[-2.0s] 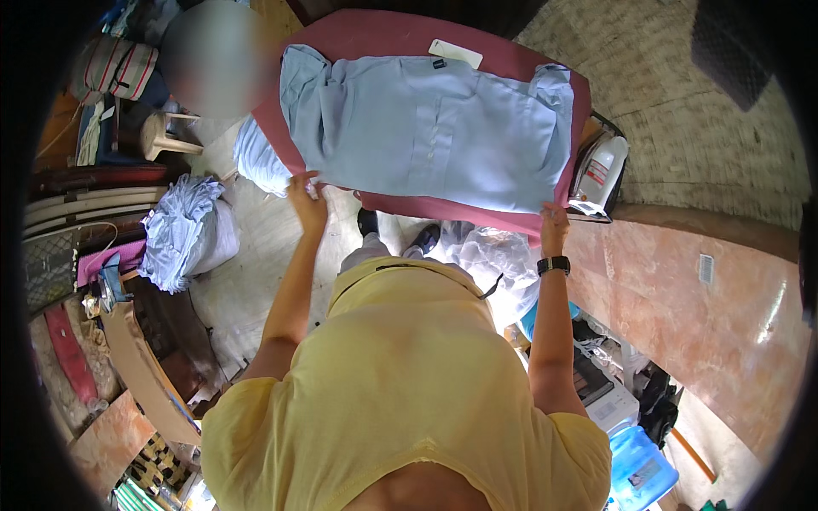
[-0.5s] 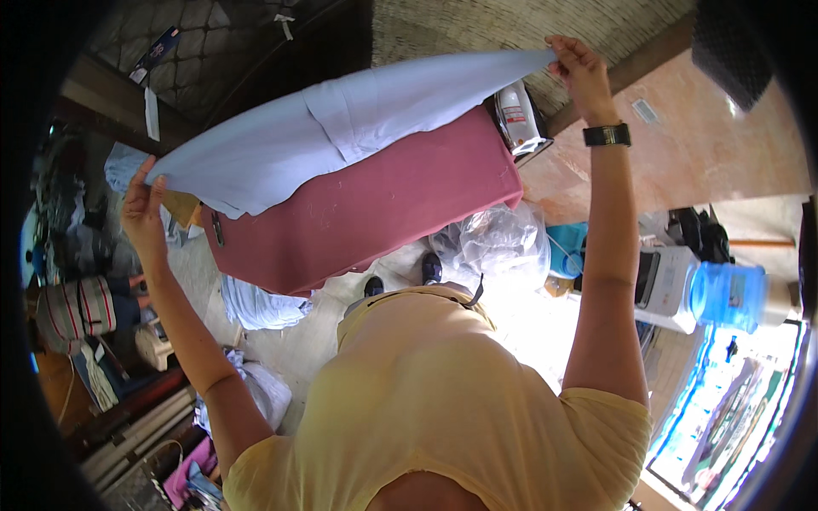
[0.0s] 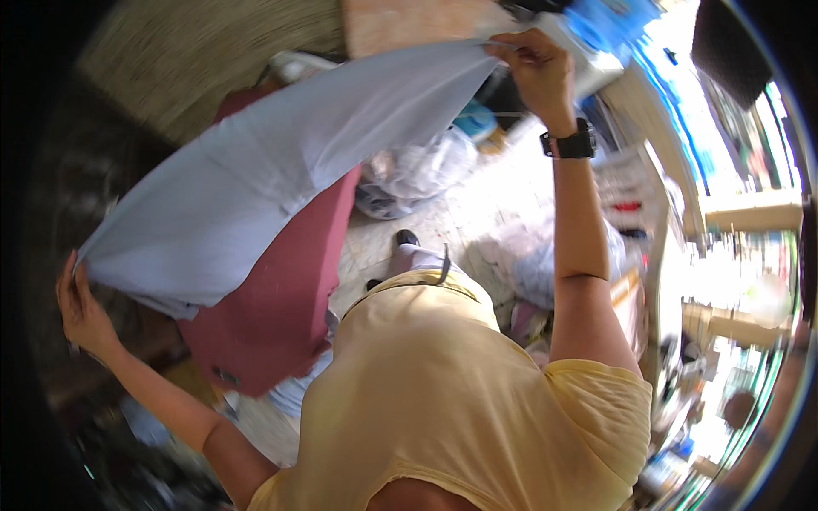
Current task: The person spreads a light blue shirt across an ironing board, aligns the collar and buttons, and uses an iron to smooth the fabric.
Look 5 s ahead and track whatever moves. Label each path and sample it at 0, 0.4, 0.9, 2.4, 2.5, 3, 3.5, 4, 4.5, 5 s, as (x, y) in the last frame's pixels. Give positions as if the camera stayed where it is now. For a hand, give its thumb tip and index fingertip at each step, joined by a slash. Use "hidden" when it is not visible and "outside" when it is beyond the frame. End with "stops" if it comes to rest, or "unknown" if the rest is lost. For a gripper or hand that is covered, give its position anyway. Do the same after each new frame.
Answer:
light blue shirt: (268, 172) (580, 138) (650, 164) (690, 251) (690, 273) (710, 290) (653, 273) stops
left hand: (77, 266)/(75, 254) (261, 14)/(272, 5) (560, 32)/(564, 34) (733, 231)/(733, 235) (738, 255)/(736, 259) (733, 262)/(732, 267) (668, 244)/(669, 242) (661, 253)/(665, 256) (664, 246)/(673, 250) (584, 241)/(590, 255)
right hand: (494, 52)/(496, 43) (646, 187)/(647, 185) (678, 267)/(677, 263) (685, 299)/(681, 299) (690, 312)/(685, 314) (702, 279)/(702, 283) (626, 240)/(623, 248) (626, 232)/(625, 238) (598, 217)/(594, 221) (519, 201)/(514, 199)

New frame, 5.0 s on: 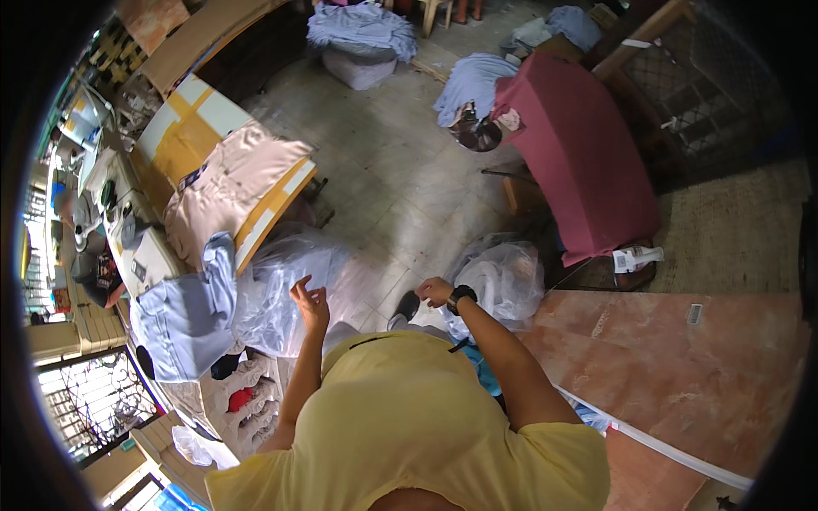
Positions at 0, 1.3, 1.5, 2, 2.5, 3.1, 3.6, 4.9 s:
light blue shirt: (470, 87) (470, 87) (470, 87) (480, 91) (485, 78) (494, 70) (492, 64) (573, 140)
left hand: (320, 290)/(307, 276) (457, 111)/(453, 112) (470, 101)/(467, 103) (485, 99)/(482, 97) (477, 69)/(485, 77) (486, 66)/(483, 70) (489, 51)/(487, 48) (548, 116)/(554, 112)
right hand: (414, 293)/(416, 294) (543, 114)/(544, 114) (549, 114)/(554, 116) (551, 118)/(557, 124) (536, 82)/(539, 86) (486, 75)/(495, 68) (513, 76)/(516, 62) (589, 163)/(592, 159)

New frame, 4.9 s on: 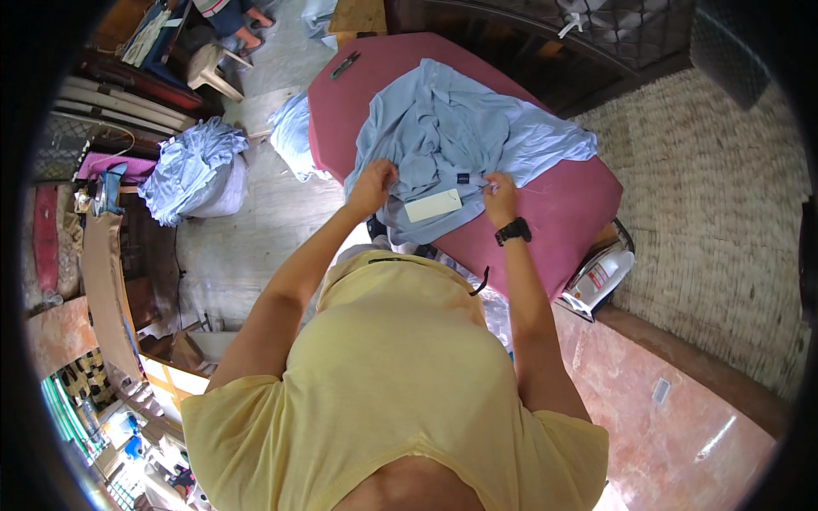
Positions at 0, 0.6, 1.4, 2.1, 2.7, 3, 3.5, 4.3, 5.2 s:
light blue shirt: (450, 143) (464, 156) (493, 146) (521, 160) (518, 162) (512, 164) (529, 173) (547, 167) (623, 98)
left hand: (391, 183)/(393, 173) (411, 203)/(409, 184) (410, 97)/(421, 80) (430, 190)/(423, 177) (482, 243)/(489, 232) (464, 216)/(469, 207) (499, 187)/(498, 175) (481, 131)/(481, 120) outside
right hand: (484, 188)/(485, 180) (573, 143)/(579, 134) (588, 151)/(592, 144) (481, 148)/(485, 134) (473, 148)/(485, 137) (579, 173)/(581, 166) (598, 222)/(605, 214) (668, 144)/(676, 137) unknown

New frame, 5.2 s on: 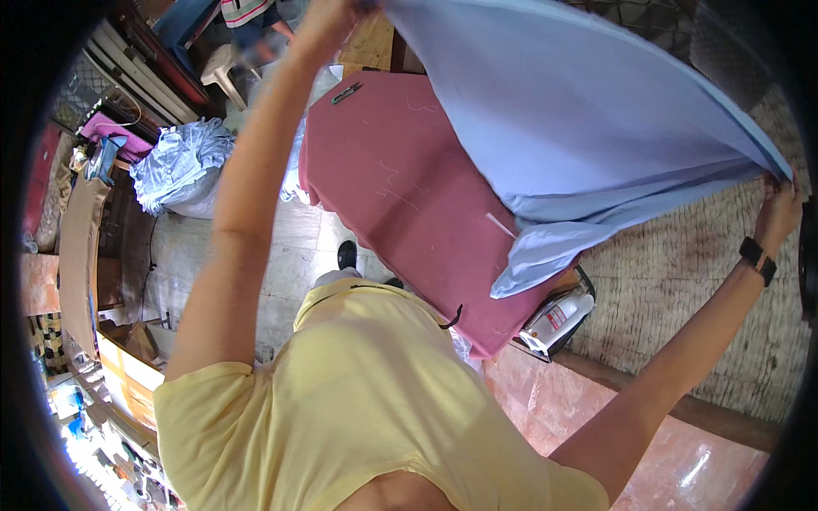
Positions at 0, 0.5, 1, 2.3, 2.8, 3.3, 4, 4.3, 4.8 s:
light blue shirt: (575, 134) (535, 85) (491, 41) (477, 127) (370, 115) (236, 107) (435, 194) stops

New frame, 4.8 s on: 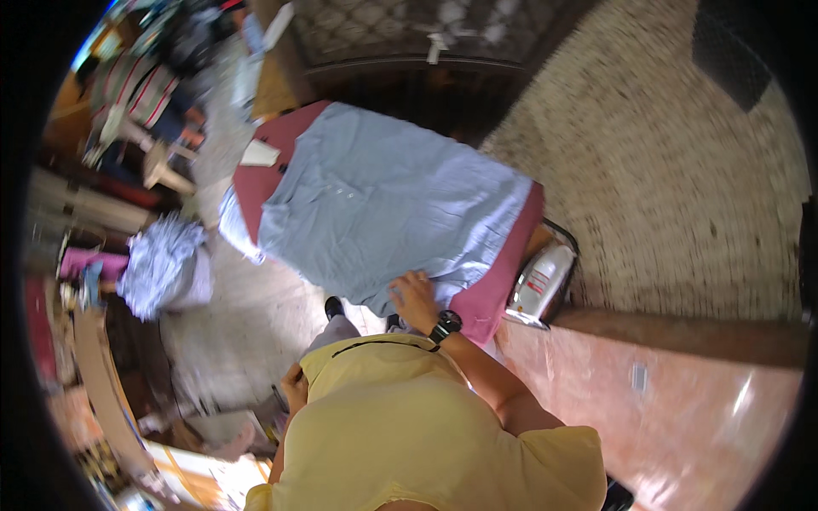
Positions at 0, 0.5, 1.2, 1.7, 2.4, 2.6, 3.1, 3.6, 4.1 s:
black phone: hidden hidden hidden hidden hidden (267, 311) (276, 262) (526, 225) (518, 227)
left hand: (309, 371)/(310, 365) (286, 314)/(290, 301) (295, 319)/(299, 311) (300, 317)/(313, 311) (274, 315)/(284, 302) (258, 316)/(268, 302) (255, 282)/(258, 270) (293, 323)/(297, 321) (325, 320)/(331, 317)
right hand: (393, 295)/(394, 287) (368, 297)/(372, 292) (436, 318)/(450, 316) (406, 267)/(415, 261) (294, 316)/(295, 301) (287, 317)/(282, 297) (293, 278)/(291, 268) (519, 233)/(532, 238) (468, 240)/(489, 226)

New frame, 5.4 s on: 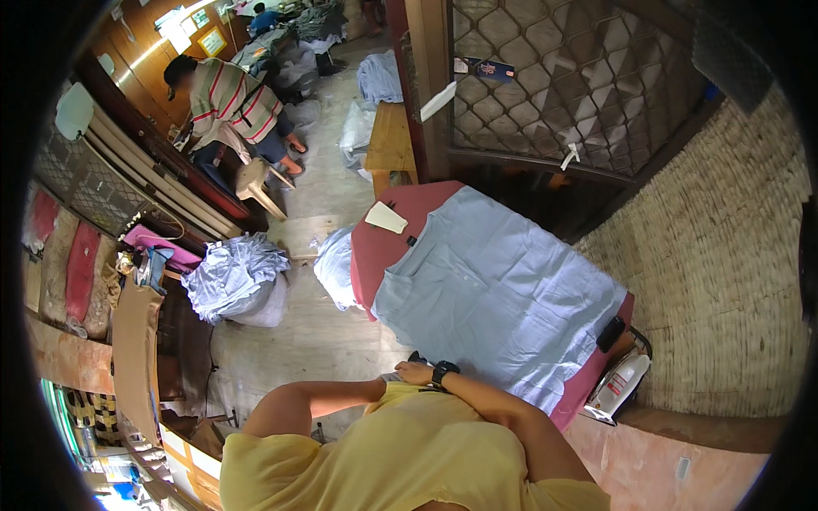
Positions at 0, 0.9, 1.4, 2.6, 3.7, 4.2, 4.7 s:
black wallet: hidden hidden (362, 372) (475, 308) (563, 394) (552, 347) (551, 364)
left hand: (417, 394)/(426, 385) (383, 394)/(384, 382) (350, 367)/(352, 361) (469, 280)/(476, 282) (545, 394)/(570, 364) (529, 370)/(554, 330) (530, 385)/(550, 355)
right hand: (398, 376)/(394, 373) (398, 368)/(396, 374) (400, 371)/(398, 372) (476, 318)/(485, 307) (576, 410)/(577, 412) (542, 359)/(549, 351) (539, 379)/(546, 373)

